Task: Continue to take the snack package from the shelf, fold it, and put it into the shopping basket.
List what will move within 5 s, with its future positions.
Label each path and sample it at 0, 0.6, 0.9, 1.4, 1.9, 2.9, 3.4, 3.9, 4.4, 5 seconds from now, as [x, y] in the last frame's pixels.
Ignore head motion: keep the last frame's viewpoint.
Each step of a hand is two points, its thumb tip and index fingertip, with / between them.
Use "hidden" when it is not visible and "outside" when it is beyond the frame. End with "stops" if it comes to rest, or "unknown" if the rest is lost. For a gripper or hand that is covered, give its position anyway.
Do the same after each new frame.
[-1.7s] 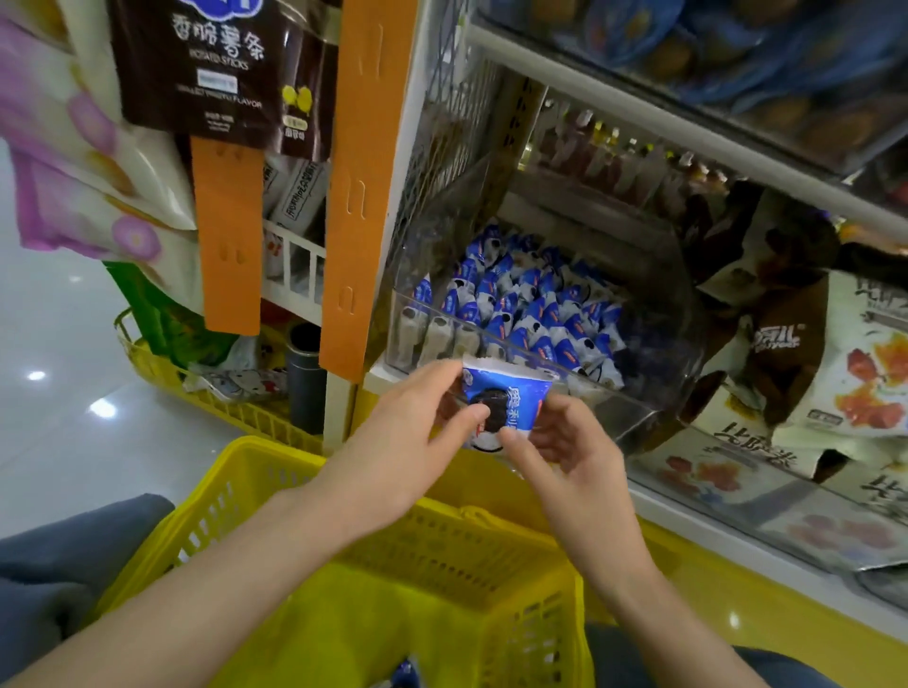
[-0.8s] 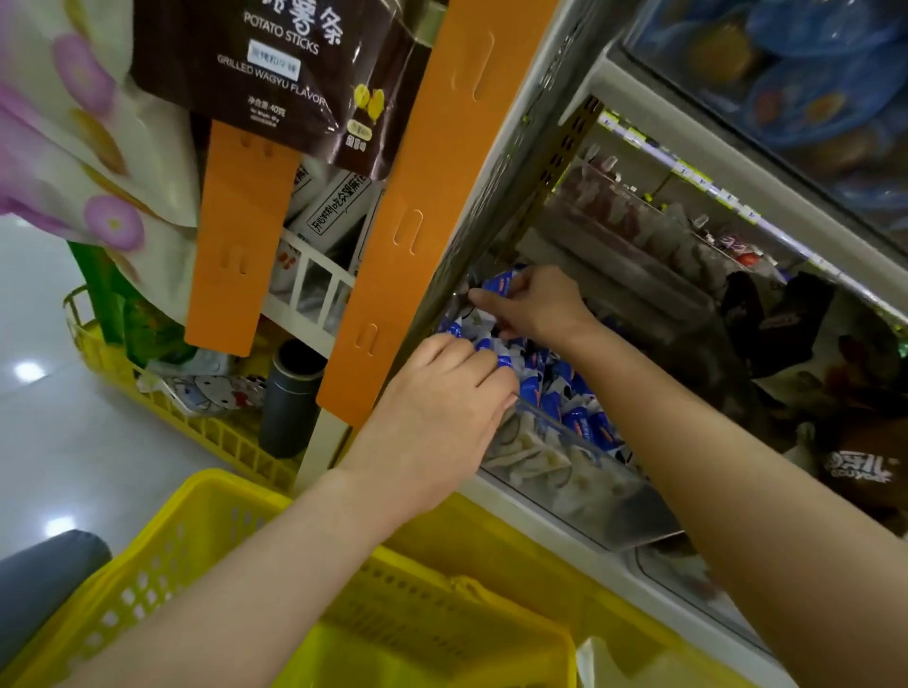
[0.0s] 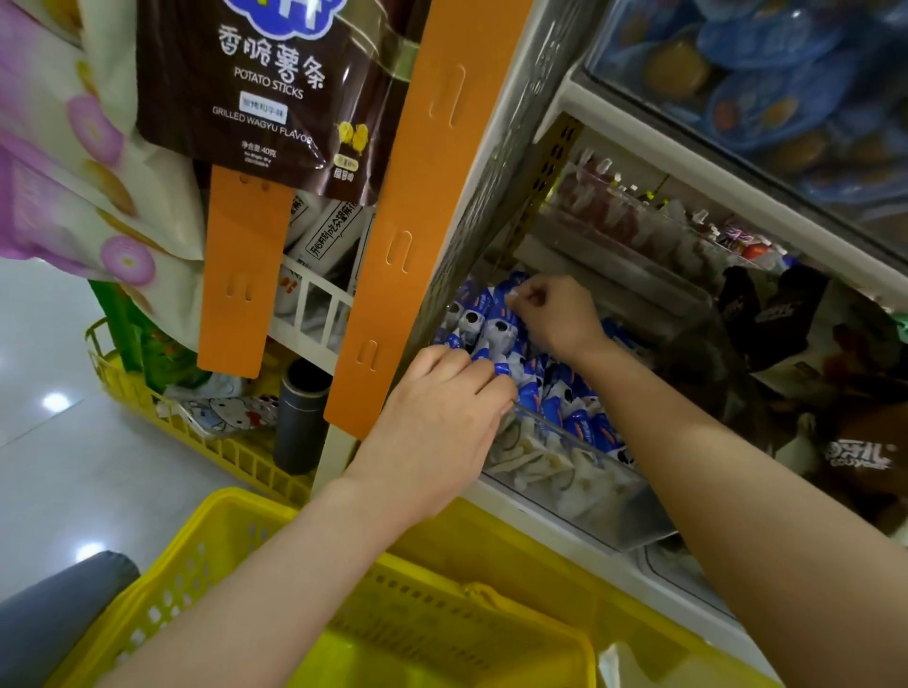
blue and white cookie packet: [505, 295] [550, 511] [504, 575] [494, 614] [471, 532] [473, 617] [485, 524] [447, 528] [476, 556] [483, 557]
left hand: [501, 399]/[503, 401] [531, 464]/[541, 474] [520, 557]/[528, 522] [499, 530]/[502, 567] [458, 511]/[448, 490] [469, 540]/[487, 560] [446, 521]/[428, 517] [433, 502]/[461, 498] [472, 539]/[495, 507] [485, 569]/[494, 502]
right hand: [506, 291]/[507, 304] [586, 448]/[592, 465] [535, 523]/[513, 530] [500, 546]/[500, 544] [499, 545]/[497, 536] [483, 556]/[488, 566] [534, 518]/[538, 523] [487, 559]/[488, 539] [492, 544]/[479, 519] [486, 560]/[502, 544]

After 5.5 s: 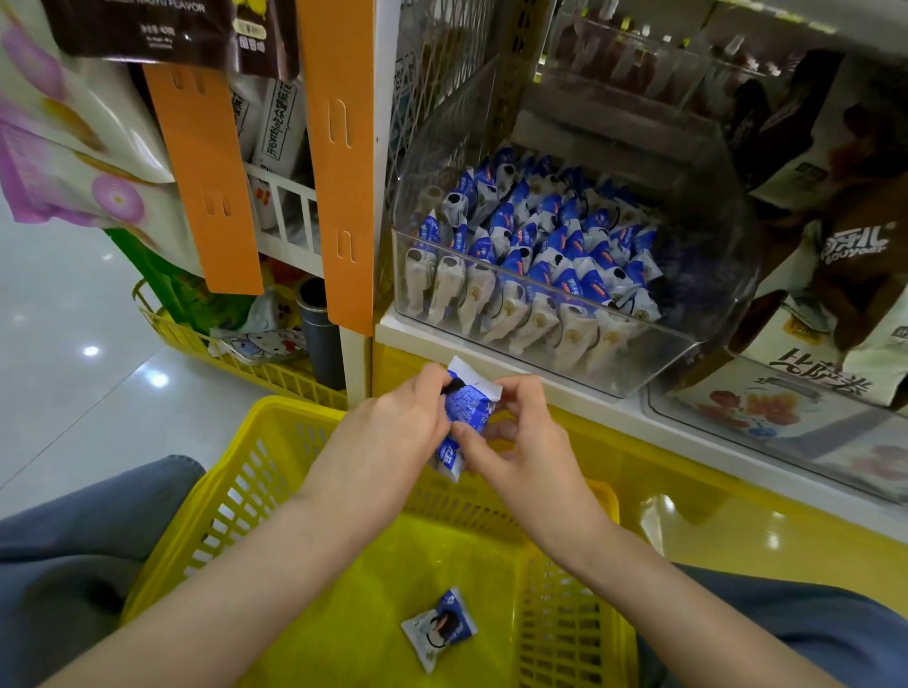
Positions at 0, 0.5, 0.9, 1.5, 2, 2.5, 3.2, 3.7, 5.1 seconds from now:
blue and white cookie packet: [464, 414] [455, 392] [468, 394] [562, 258] [488, 179] [505, 191] [486, 180] hidden hidden
left hand: [453, 390]/[452, 373] [447, 353]/[466, 365] [476, 422]/[476, 375] [512, 281]/[502, 205] [476, 241]/[467, 273] [474, 243]/[470, 265] [475, 246]/[476, 258] [462, 244]/[469, 260] [480, 422]/[495, 413]
right hand: [449, 422]/[480, 396] [467, 403]/[463, 360] [488, 393]/[487, 358] [572, 259]/[582, 277] [492, 153]/[514, 169] [509, 168]/[528, 185] [464, 183]/[479, 157] [475, 197]/[482, 181] [531, 391]/[515, 384]

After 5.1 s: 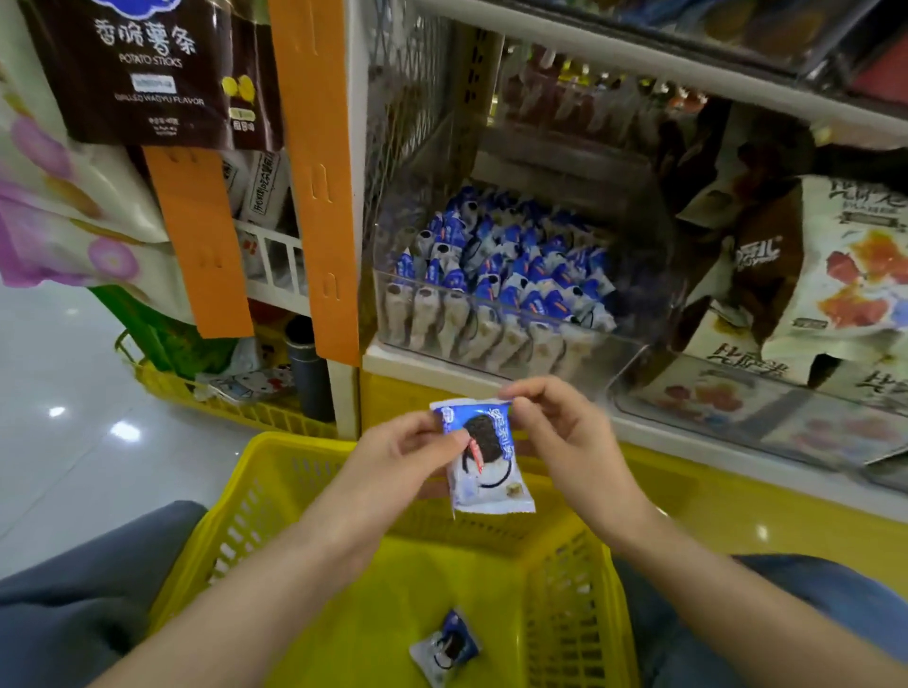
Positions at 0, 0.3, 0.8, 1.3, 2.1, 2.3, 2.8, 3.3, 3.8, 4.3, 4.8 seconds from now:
blue and white cookie packet: [481, 454] [462, 461] [444, 463] [442, 451] [466, 469] [461, 473] [455, 477] [455, 471] [463, 454] [463, 480] [482, 427]
left hand: [466, 432]/[478, 423] [448, 445]/[456, 440] [462, 462]/[463, 446] [434, 433]/[434, 413] [461, 464]/[463, 406] [453, 454]/[472, 412] [440, 446]/[453, 440] [435, 430]/[438, 455] [441, 447]/[468, 437] [459, 433]/[475, 450] [475, 456]/[465, 434]
right hand: [507, 400]/[493, 394] [472, 444]/[469, 421] [438, 490]/[441, 443] [465, 440]/[457, 438] [463, 453]/[468, 438] [455, 459]/[467, 436] [448, 463]/[457, 438] [440, 479]/[445, 429] [446, 466]/[468, 406] [463, 442]/[460, 444] [513, 409]/[509, 414]

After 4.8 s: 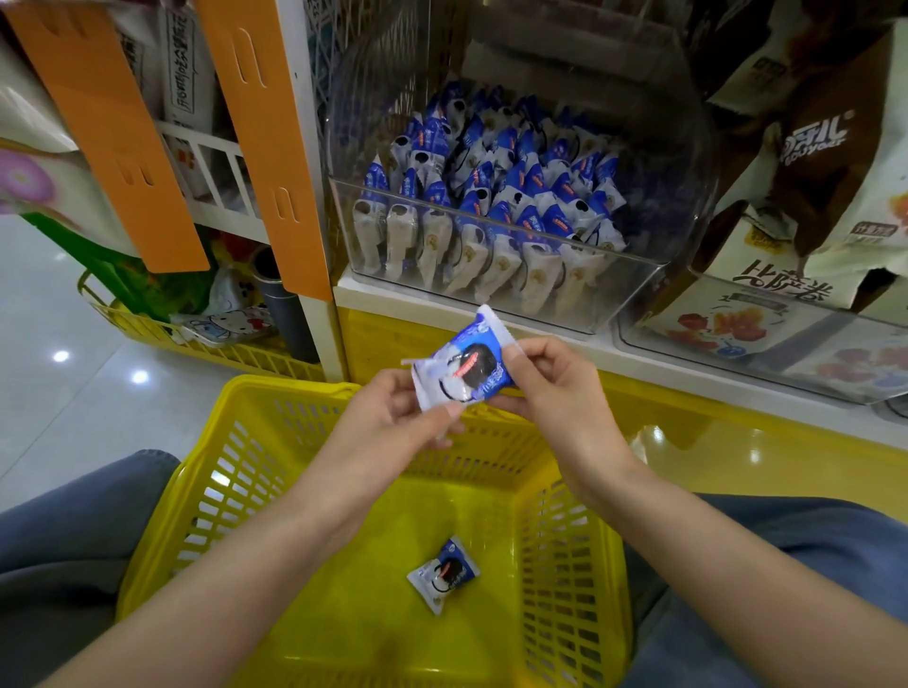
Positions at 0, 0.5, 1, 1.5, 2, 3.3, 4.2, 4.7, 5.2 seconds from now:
blue and white cookie packet: [467, 366] [436, 410] [456, 420] [423, 361] [444, 364] [476, 173] [475, 137] [462, 147] hidden
left hand: [459, 399]/[449, 374] [421, 374]/[430, 392] [441, 372]/[444, 396] [412, 364]/[429, 352] [416, 317]/[441, 326] [431, 130]/[440, 90] [400, 207]/[425, 210] [406, 202]/[422, 212] [409, 197]/[424, 214]
right hand: [503, 346]/[497, 351] [433, 405]/[442, 357] [450, 387]/[449, 385] [438, 405]/[436, 386] [425, 419]/[428, 331] [464, 189]/[467, 165] [458, 159]/[483, 153] [447, 148]/[471, 151] [478, 145]/[501, 161]

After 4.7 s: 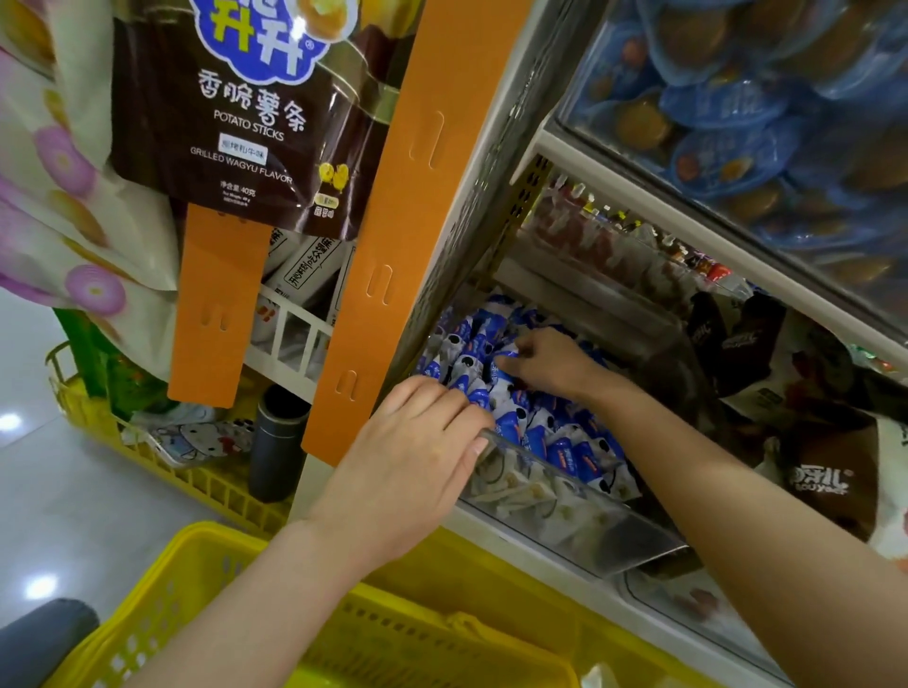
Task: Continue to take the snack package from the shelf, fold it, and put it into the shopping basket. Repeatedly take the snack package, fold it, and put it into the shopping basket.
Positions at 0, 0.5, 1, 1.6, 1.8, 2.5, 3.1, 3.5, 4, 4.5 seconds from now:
blue and white cookie packet: hidden hidden hidden [521, 382] [544, 356] [480, 596] [461, 612] [483, 563] [460, 553] [448, 587]
left hand: [478, 430]/[480, 431] [483, 427]/[482, 434] [485, 427]/[486, 432] [485, 431]/[484, 437] [493, 435]/[492, 439] [486, 585]/[487, 544] [464, 540]/[477, 554] [494, 563]/[476, 557] [424, 504]/[450, 528] [447, 563]/[459, 541]
right hand: [492, 355]/[515, 367] [515, 357]/[530, 374] [507, 368]/[522, 376] [522, 367]/[520, 375] [578, 317]/[564, 325] [506, 548]/[489, 535] [472, 561]/[477, 576] [519, 531]/[512, 539] [488, 582]/[477, 574] [462, 581]/[468, 547]

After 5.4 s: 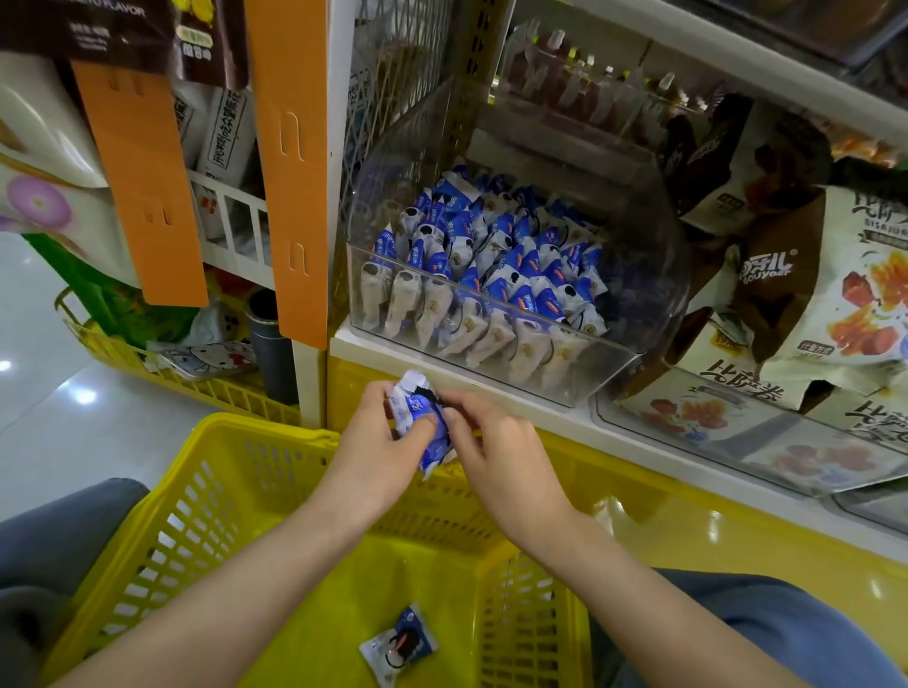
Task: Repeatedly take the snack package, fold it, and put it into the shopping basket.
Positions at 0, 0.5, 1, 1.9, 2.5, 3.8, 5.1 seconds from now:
blue and white cookie packet: [421, 421] [431, 399] [472, 392] [403, 290] [391, 283] hidden hidden
blue and white cookie packet: hidden hidden hidden hidden [471, 284] [353, 303] [327, 286]
blue and white cookie packet: hidden hidden hidden hidden hidden [495, 244] [426, 203]
left hand: [432, 408]/[419, 387] [406, 367]/[413, 383] [476, 410]/[474, 383] [412, 291]/[392, 274] [373, 261]/[415, 280] [375, 266]/[368, 258] [346, 249]/[330, 218]
right hand: [442, 407]/[430, 379] [440, 407]/[435, 384] [520, 342]/[488, 390] [513, 248]/[509, 253] [485, 230]/[475, 236] [498, 236]/[524, 254] [406, 207]/[419, 192]

